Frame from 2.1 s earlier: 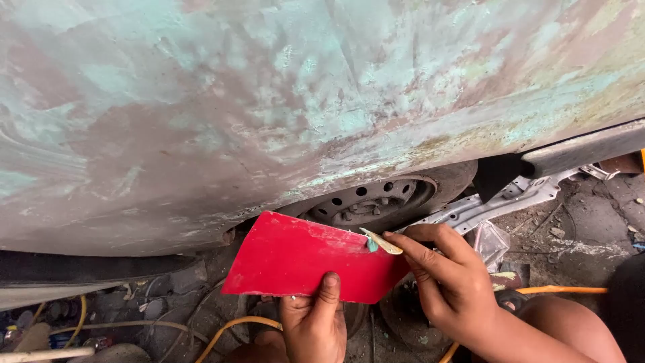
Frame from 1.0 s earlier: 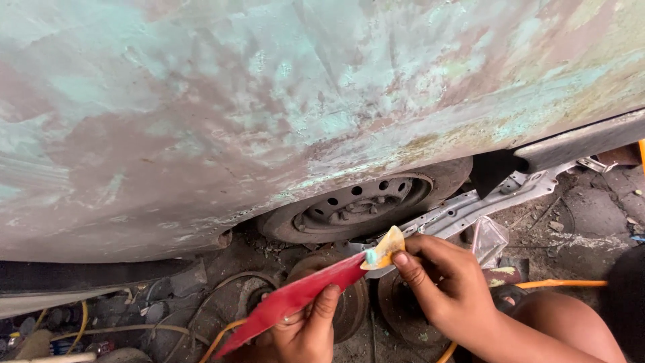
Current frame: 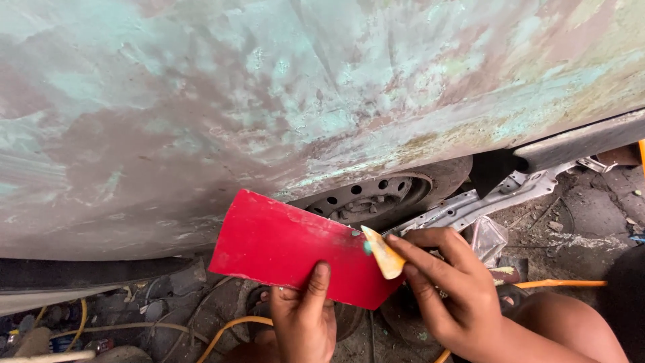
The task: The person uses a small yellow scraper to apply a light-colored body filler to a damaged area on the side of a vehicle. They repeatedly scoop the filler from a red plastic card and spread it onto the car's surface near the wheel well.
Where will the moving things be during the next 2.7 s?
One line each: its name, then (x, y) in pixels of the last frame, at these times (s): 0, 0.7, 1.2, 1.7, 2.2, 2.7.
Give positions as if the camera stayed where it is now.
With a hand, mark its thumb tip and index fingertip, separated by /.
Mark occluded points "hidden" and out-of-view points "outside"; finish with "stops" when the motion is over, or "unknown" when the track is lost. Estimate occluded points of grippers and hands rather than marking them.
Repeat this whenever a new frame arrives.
red plastic card: (302, 251) (296, 265) (317, 296) (336, 240) (397, 279) (394, 273)
small yellow scraper: (386, 256) (410, 228) (383, 255) (412, 224) (466, 181) (471, 118)
left hand: (322, 267)/(304, 240) (318, 277)/(295, 255) (347, 279)/(351, 269) (344, 260)/(342, 268) (360, 298)/(381, 285) (364, 290)/(382, 277)
right hand: (413, 268)/(392, 237) (427, 241)/(415, 228) (396, 261)/(389, 253) (426, 236)/(401, 224) (471, 212)/(452, 180) (467, 150)/(485, 115)

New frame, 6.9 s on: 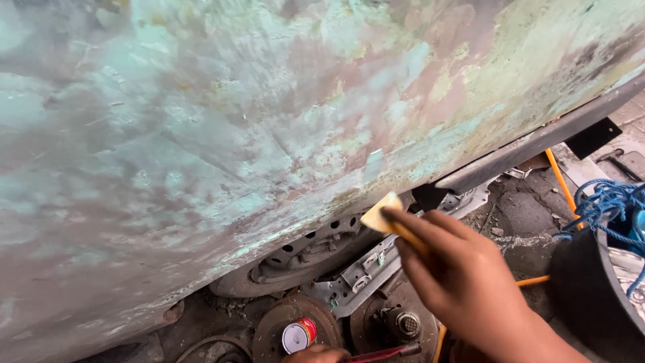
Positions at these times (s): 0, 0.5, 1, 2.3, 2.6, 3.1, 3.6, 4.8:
red plastic card: hidden hidden (371, 340) (361, 325) (357, 313) (332, 303) (337, 310) (334, 317)
small yellow scraper: (390, 219) (394, 171) (385, 169) (383, 206) (379, 196) (350, 190) (348, 192) (350, 221)
right hand: (402, 249)/(387, 208) (403, 196)/(400, 161) (388, 201)/(388, 162) (394, 234)/(381, 200) (389, 227)/(386, 190) (355, 216)/(354, 187) (357, 220)/(352, 192) (358, 253)/(350, 216)

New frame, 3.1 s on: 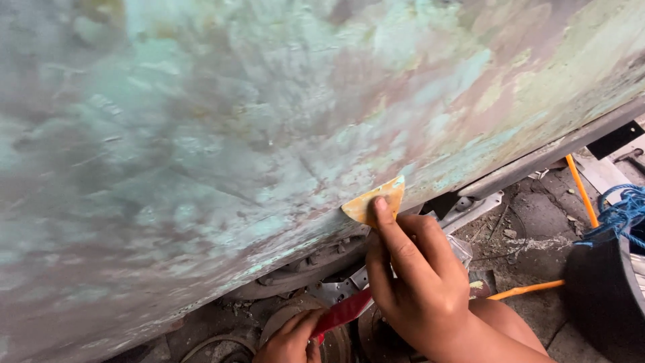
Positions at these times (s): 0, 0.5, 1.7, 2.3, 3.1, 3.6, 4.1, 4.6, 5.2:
red plastic card: (345, 312) (350, 320) (347, 327) (356, 320) (365, 323) (360, 327) (357, 330) (352, 335) (353, 335)
small yellow scraper: (376, 206) (372, 205) (370, 233) (403, 200) (391, 202) (384, 205) (385, 218) (361, 228) (356, 214)
left hand: (310, 345)/(326, 305) (315, 353)/(337, 312) outside/(330, 324) (317, 352)/(338, 315) (322, 355)/(346, 318) outside/(342, 324) outside/(336, 330) outside/(338, 332) outside/(340, 330)
right hand: (380, 232)/(382, 204) (380, 235)/(378, 207) (378, 268)/(370, 227) (406, 227)/(414, 199) (397, 226)/(396, 201) (394, 237)/(389, 203) (392, 254)/(386, 214) (370, 259)/(370, 227) (362, 243)/(362, 215)

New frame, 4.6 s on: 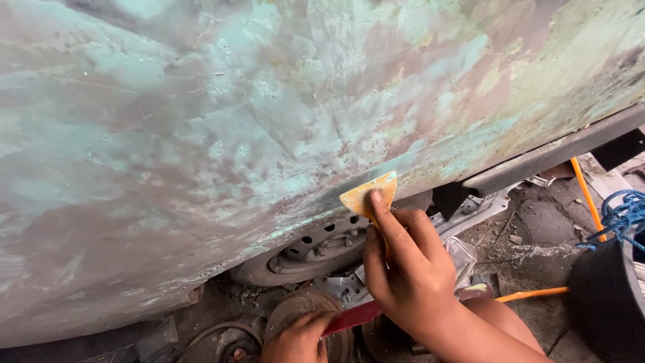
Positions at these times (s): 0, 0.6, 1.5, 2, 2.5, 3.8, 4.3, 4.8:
red plastic card: (355, 317) (355, 318) (357, 325) (357, 322) (355, 317) (351, 330) (348, 326) (351, 332)
small yellow scraper: (370, 199) (366, 189) (362, 198) (372, 207) (369, 184) (362, 209) (353, 189) (348, 198)
left hand: (316, 343)/(342, 313) (322, 344)/(344, 313) (322, 353)/(344, 322) (315, 351)/(343, 320) (315, 343)/(344, 312) (310, 362)/(340, 324) (312, 356)/(333, 323) (316, 361)/(342, 326)
right hand: (376, 229)/(378, 196) (369, 217)/(371, 188) (369, 234)/(364, 198) (377, 240)/(377, 200) (374, 216)/(374, 177) (367, 241)/(368, 202) (356, 215)/(356, 188) (355, 233)/(350, 198)

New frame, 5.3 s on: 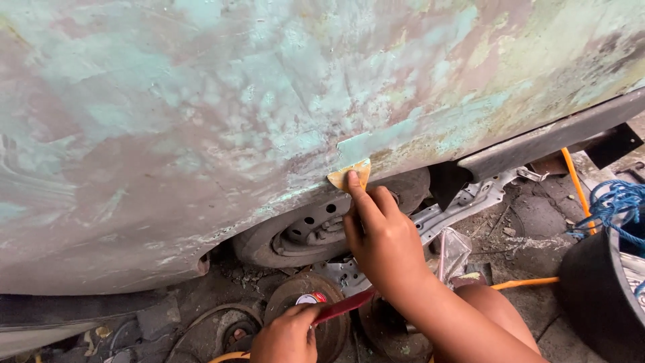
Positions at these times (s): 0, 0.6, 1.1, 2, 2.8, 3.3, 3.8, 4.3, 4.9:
small yellow scraper: (351, 177) (357, 157) (353, 163) (353, 189) (342, 160) (339, 175) (346, 186) (349, 154) (346, 155)
left hand: (308, 333)/(328, 310) (306, 330)/(340, 297) (321, 323)/(344, 291) (316, 325)/(338, 306) (311, 334)/(333, 305) (311, 334)/(329, 310) (304, 336)/(332, 310) (299, 343)/(327, 307) (303, 346)/(324, 313)
right hand: (353, 214)/(351, 175) (363, 187)/(364, 150) (362, 195)/(357, 159) (356, 219)/(352, 181) (345, 189)/(345, 159) (345, 207)/(341, 173) (355, 225)/(349, 176) (356, 184)/(354, 144) (349, 182)/(347, 151)

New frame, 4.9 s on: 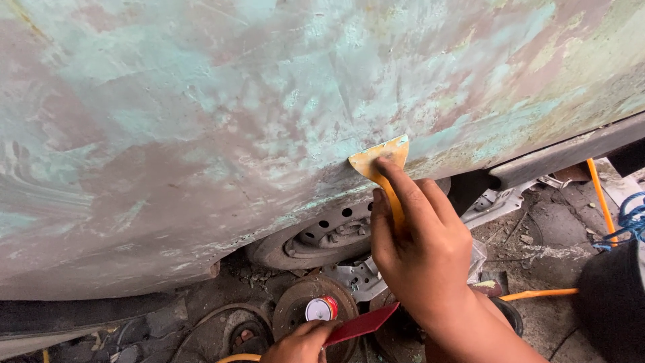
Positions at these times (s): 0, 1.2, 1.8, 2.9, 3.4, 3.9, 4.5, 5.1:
red plastic card: (362, 324) (358, 320) (365, 312) (386, 301) (391, 303) (384, 307) stops
small yellow scraper: (381, 165) (385, 212) (471, 176) (474, 127) (474, 127) (553, 112) (539, 125) (467, 123)
left hand: (317, 358)/(339, 323) (324, 342)/(339, 323) (333, 332)/(348, 314) (345, 317)/(370, 297) (347, 324)/(373, 299) (341, 325)/(366, 305) (346, 330)/(369, 309) (342, 332)/(367, 311)
right hand: (382, 194)/(383, 161) (407, 241)/(386, 211) (482, 193)/(486, 170) (489, 118)/(517, 135) (494, 115)/(523, 145) (575, 129)/(558, 117) (547, 160)/(550, 155) (446, 167)/(476, 129)

